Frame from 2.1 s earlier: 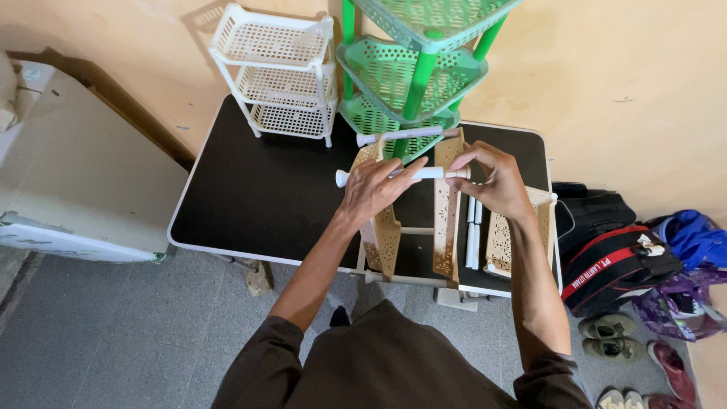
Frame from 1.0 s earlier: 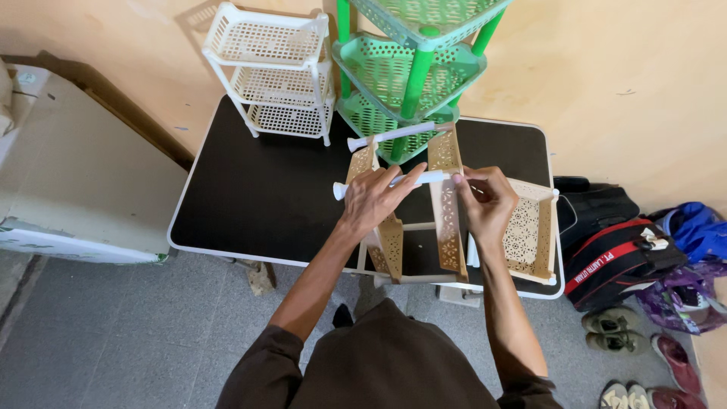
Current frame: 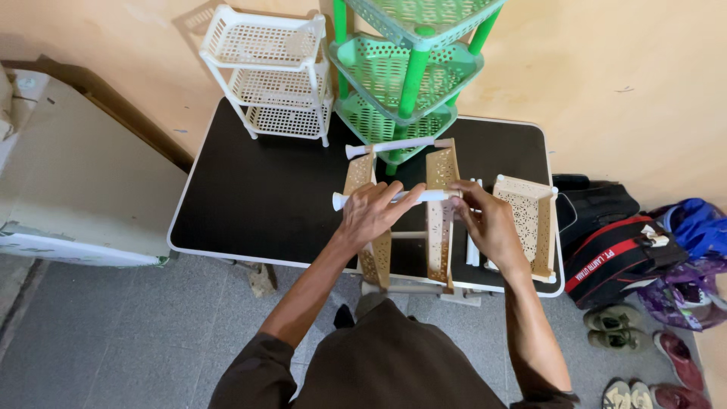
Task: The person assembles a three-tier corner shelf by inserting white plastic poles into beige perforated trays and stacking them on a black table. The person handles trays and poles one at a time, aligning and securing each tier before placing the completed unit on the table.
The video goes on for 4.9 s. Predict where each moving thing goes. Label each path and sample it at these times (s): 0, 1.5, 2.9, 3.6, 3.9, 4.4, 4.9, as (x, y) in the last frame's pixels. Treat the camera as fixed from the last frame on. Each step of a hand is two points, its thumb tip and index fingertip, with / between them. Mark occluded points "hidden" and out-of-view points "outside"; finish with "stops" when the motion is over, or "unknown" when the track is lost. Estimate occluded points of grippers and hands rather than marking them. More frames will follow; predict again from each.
left hand: (401, 195)/(422, 186) (407, 229)/(427, 224) (425, 191)/(427, 176) (426, 201)/(430, 185) (427, 207)/(434, 189) (424, 203)/(426, 187) (424, 203)/(433, 186)
right hand: (452, 204)/(450, 186) (450, 169)/(446, 165) (435, 193)/(439, 179) (437, 194)/(440, 183) (442, 204)/(443, 194) (437, 198)/(445, 181) (438, 202)/(445, 191)

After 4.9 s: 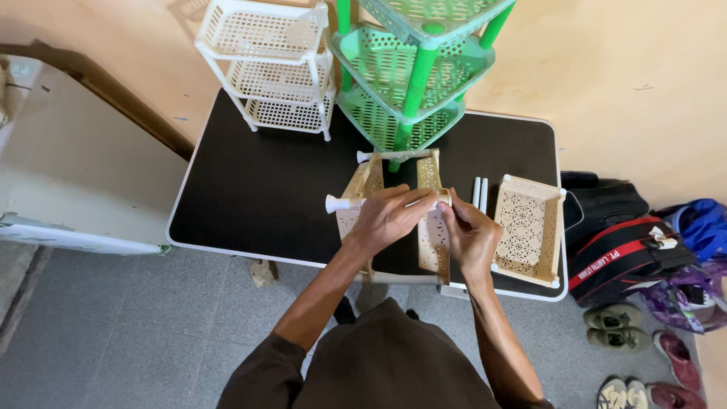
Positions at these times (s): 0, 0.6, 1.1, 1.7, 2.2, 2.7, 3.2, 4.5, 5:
beige two-tier tray rack: (398, 216) (394, 228) (418, 221) (431, 221) (445, 217) (453, 224) (441, 208) (419, 193) (379, 192)
left hand: (428, 207)/(438, 192) (422, 218)/(424, 205) (428, 269)/(434, 261) (434, 289)/(444, 277) (442, 274)/(446, 263) (437, 181)/(433, 155) (375, 182)/(370, 183) (356, 186)/(350, 151) (321, 184)/(315, 154)
right hand: (443, 206)/(451, 194) (438, 213)/(442, 202) (489, 167)/(495, 155) (484, 157)/(480, 150) (476, 149)/(472, 139) (436, 181)/(426, 167) (539, 194)/(556, 184) (481, 209)/(501, 163) (431, 193)/(445, 165)

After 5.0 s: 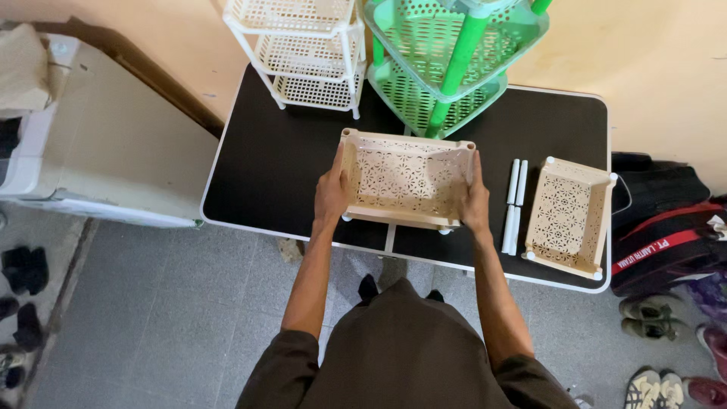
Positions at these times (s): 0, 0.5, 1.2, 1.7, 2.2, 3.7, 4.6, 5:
white plastic pole: (508, 229) (508, 229) (508, 229) (508, 229) (519, 220) (575, 185) (554, 169) (541, 165)
left hand: (345, 174)/(339, 142) (348, 179)/(344, 149) (410, 165)/(413, 151) (572, 204)/(576, 201) (539, 220)/(540, 200) (609, 192)/(618, 167) (521, 189)/(520, 176) (522, 195)/(523, 186)
right hand: (463, 183)/(479, 152) (457, 194)/(474, 163) (503, 194)/(514, 182) (580, 222)/(584, 212) (528, 245)/(533, 238) (566, 199)/(574, 179) (557, 176)/(558, 163) (539, 174)/(580, 144)

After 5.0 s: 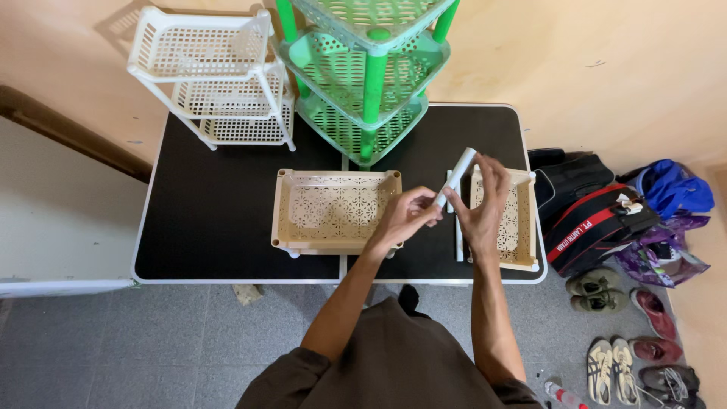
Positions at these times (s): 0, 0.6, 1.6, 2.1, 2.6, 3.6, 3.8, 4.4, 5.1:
beige two-tier tray rack: (337, 212) (337, 212) (344, 206) (370, 228) (392, 214) (403, 224) (406, 237) (415, 227) (433, 240)
white plastic pole: (454, 178) (402, 196) (333, 206) (393, 200) (436, 184) (456, 187) (458, 188) (443, 181) (437, 168)
left hand: (439, 209)/(440, 200) (362, 201)/(362, 192) (295, 230)/(282, 215) (362, 211)/(348, 188) (423, 197)/(410, 161) (444, 195)/(429, 161) (442, 196)/(432, 156) (433, 186)/(417, 171) (414, 177)/(409, 163)
right hand: (445, 189)/(473, 160) (394, 202)/(391, 184) (332, 215)/(325, 197) (395, 212)/(383, 191) (441, 190)/(436, 171) (467, 195)/(451, 177) (465, 194)/(450, 176) (435, 186)/(438, 172) (451, 173)/(439, 154)

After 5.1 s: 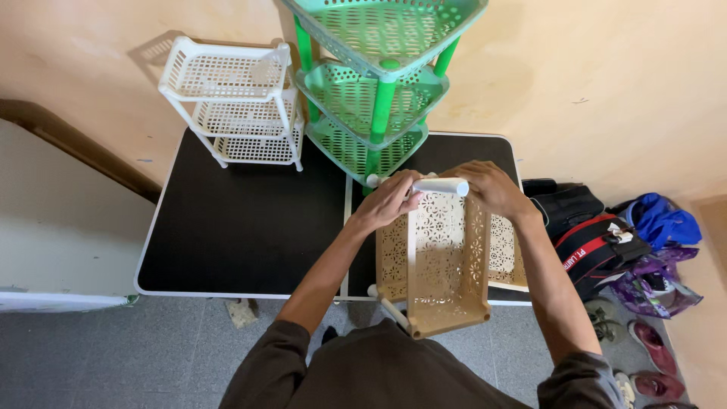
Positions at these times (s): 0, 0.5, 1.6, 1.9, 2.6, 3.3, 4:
beige two-tier tray rack: (438, 254) (446, 247) (360, 224) (337, 220) (335, 225) (329, 221) (329, 221)
white plastic pole: (443, 185) (442, 165) (426, 171) (396, 172) (392, 178) (393, 170) (393, 170)
left hand: (421, 194)/(417, 180) (413, 185)/(411, 164) (310, 211)/(297, 190) (289, 206)/(281, 189) (294, 207)/(280, 187) (474, 225)/(477, 221) (482, 239)/(470, 237)
right hand: (456, 191)/(444, 173) (479, 187)/(486, 173) (423, 221)/(427, 225) (394, 217)/(400, 223) (388, 218)/(395, 223) (476, 235)/(480, 233) (463, 283)/(472, 257)

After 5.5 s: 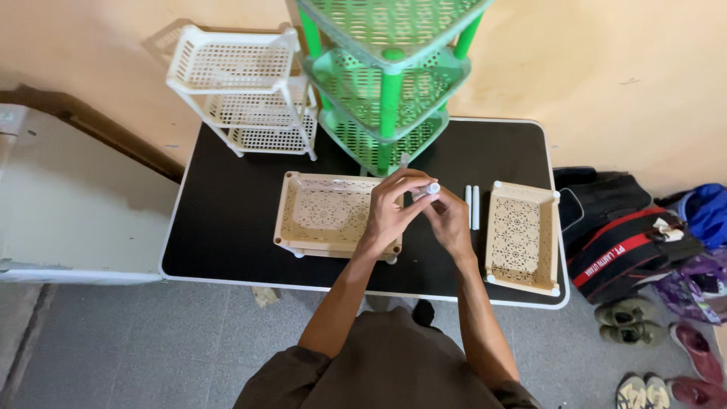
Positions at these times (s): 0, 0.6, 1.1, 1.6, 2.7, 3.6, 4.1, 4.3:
beige two-tier tray rack: (340, 217) (340, 217) (340, 217) (340, 217) (353, 213) (439, 234) (472, 214) (472, 217)
white plastic pole: (404, 161) (404, 161) (404, 161) (404, 161) (423, 171) (529, 188) (571, 159) (565, 166)
white plastic pole: (431, 190) (428, 202) (405, 209) (419, 207) (277, 238) (374, 241) (435, 227) (458, 221)
left hand: (435, 196)/(431, 179) (402, 219)/(399, 210) (399, 202)/(395, 178) (414, 215)/(415, 197) (281, 246)/(277, 237) (370, 244)/(373, 239) (415, 235)/(405, 221) (426, 233)/(419, 203)
right hand: (419, 202)/(419, 185) (433, 200)/(434, 193) (407, 242)/(399, 226) (414, 214)/(417, 188) (266, 248)/(259, 232) (367, 242)/(359, 233) (412, 238)/(413, 208) (426, 231)/(431, 201)

